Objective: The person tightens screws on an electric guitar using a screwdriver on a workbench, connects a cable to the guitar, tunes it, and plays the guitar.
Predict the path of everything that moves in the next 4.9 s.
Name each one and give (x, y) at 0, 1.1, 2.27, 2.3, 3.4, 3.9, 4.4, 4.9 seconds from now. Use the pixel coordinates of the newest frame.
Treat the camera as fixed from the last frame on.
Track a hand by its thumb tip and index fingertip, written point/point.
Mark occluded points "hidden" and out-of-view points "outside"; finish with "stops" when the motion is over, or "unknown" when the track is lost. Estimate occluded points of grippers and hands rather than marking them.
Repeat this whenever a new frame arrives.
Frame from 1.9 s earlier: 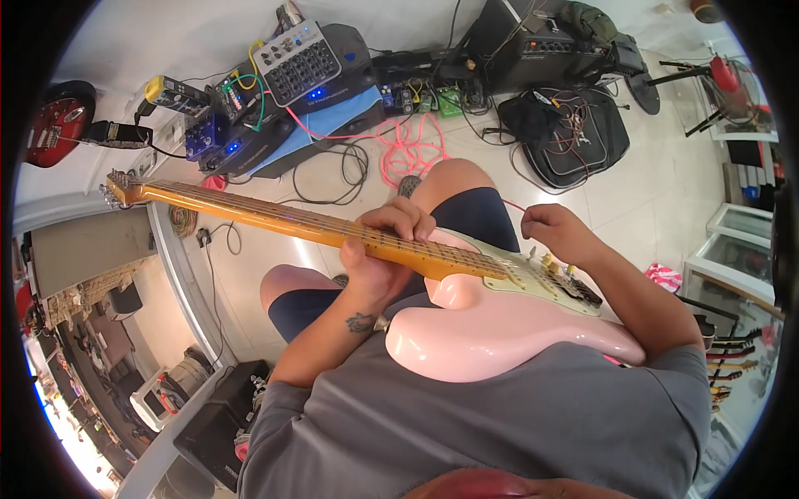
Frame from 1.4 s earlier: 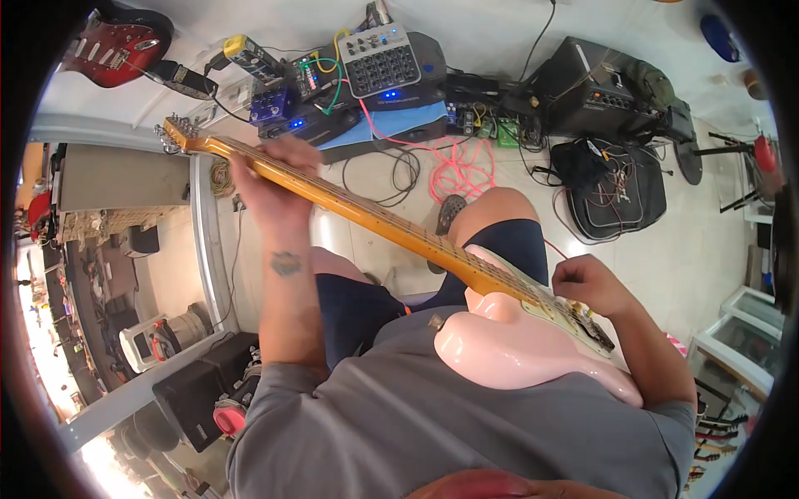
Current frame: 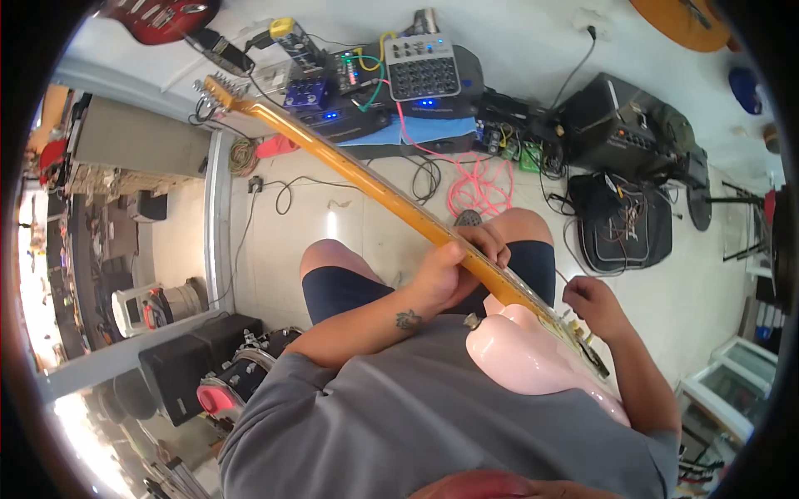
left hand: (449, 242)/(487, 264) (298, 167)/(339, 173) (411, 197)/(467, 260) (395, 192)/(455, 250) (411, 261)/(488, 269) (412, 253)/(491, 271) (257, 124)/(291, 130) (247, 142)/(285, 141)
right hand: (567, 299)/(567, 303) (572, 295)/(568, 296) (569, 302)/(566, 306) (569, 305)/(568, 311) (570, 308)/(569, 313) (565, 301)/(564, 307) (562, 321)/(556, 313) (561, 323)/(556, 315)

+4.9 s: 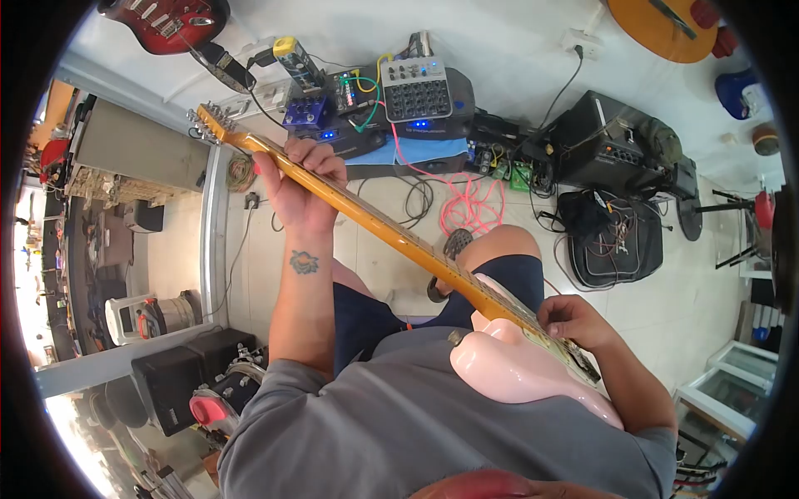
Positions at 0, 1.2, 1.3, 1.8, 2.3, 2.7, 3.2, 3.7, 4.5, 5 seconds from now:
left hand: (254, 156)/(288, 157) (257, 157)/(293, 153) (256, 159)/(291, 151) (255, 165)/(289, 153) (254, 165)/(287, 151) (254, 134)/(267, 151) (269, 141)/(272, 150) (253, 154)/(270, 156) (282, 200)/(314, 189) (283, 197)/(315, 187)
right hand: (549, 331)/(545, 324) (547, 328)/(545, 326) (547, 328)/(544, 325) (549, 329)/(544, 326) (548, 328)/(543, 325) (576, 340)/(573, 343) (557, 331)/(558, 329) (550, 319)/(549, 320) (556, 320)/(553, 324) (557, 328)/(554, 332)

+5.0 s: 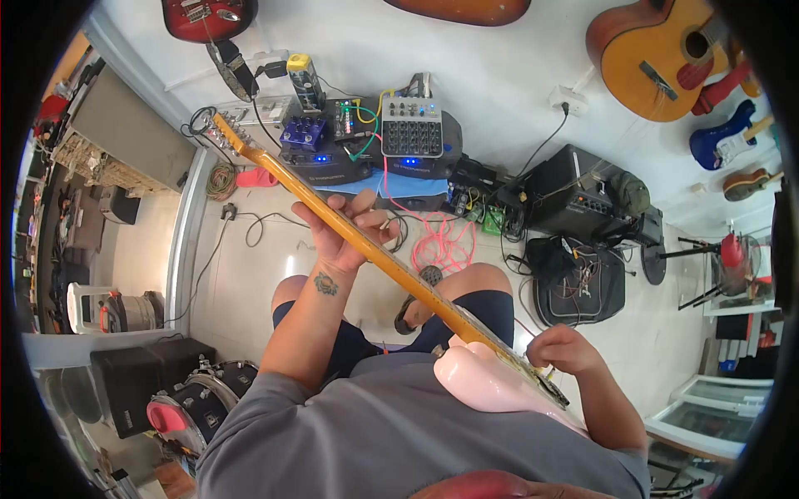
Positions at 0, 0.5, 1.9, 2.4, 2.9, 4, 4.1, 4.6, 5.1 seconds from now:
left hand: (293, 209)/(330, 204) (302, 216)/(348, 224) (315, 225)/(348, 223) (330, 236)/(351, 225) (327, 237)/(348, 226) stops
right hand: (530, 354)/(527, 358) (529, 357)/(524, 357) (532, 341)/(537, 348) (531, 345)/(538, 353) (540, 357)/(548, 368) (544, 352)/(554, 364) (543, 354)/(548, 365) (523, 349)/(526, 354) (542, 347)/(550, 354)

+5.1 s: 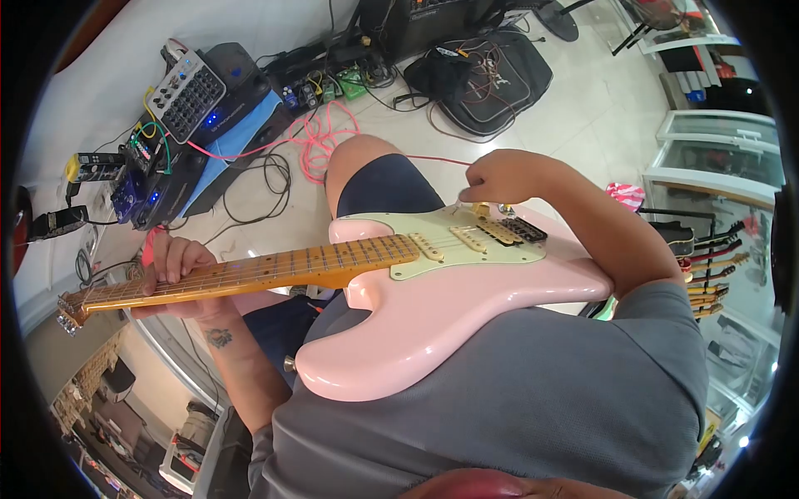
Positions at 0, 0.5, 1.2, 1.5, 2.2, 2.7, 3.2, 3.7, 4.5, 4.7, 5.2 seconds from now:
right hand: (465, 194)/(485, 190) (470, 192)/(480, 198) (476, 212)/(494, 212) (476, 206)/(497, 208) (439, 200)/(465, 203) (454, 211)/(458, 211) (466, 208)/(481, 206) (454, 207)/(468, 208) (452, 228)/(460, 217) (449, 213)/(455, 209) (449, 206)/(465, 205)

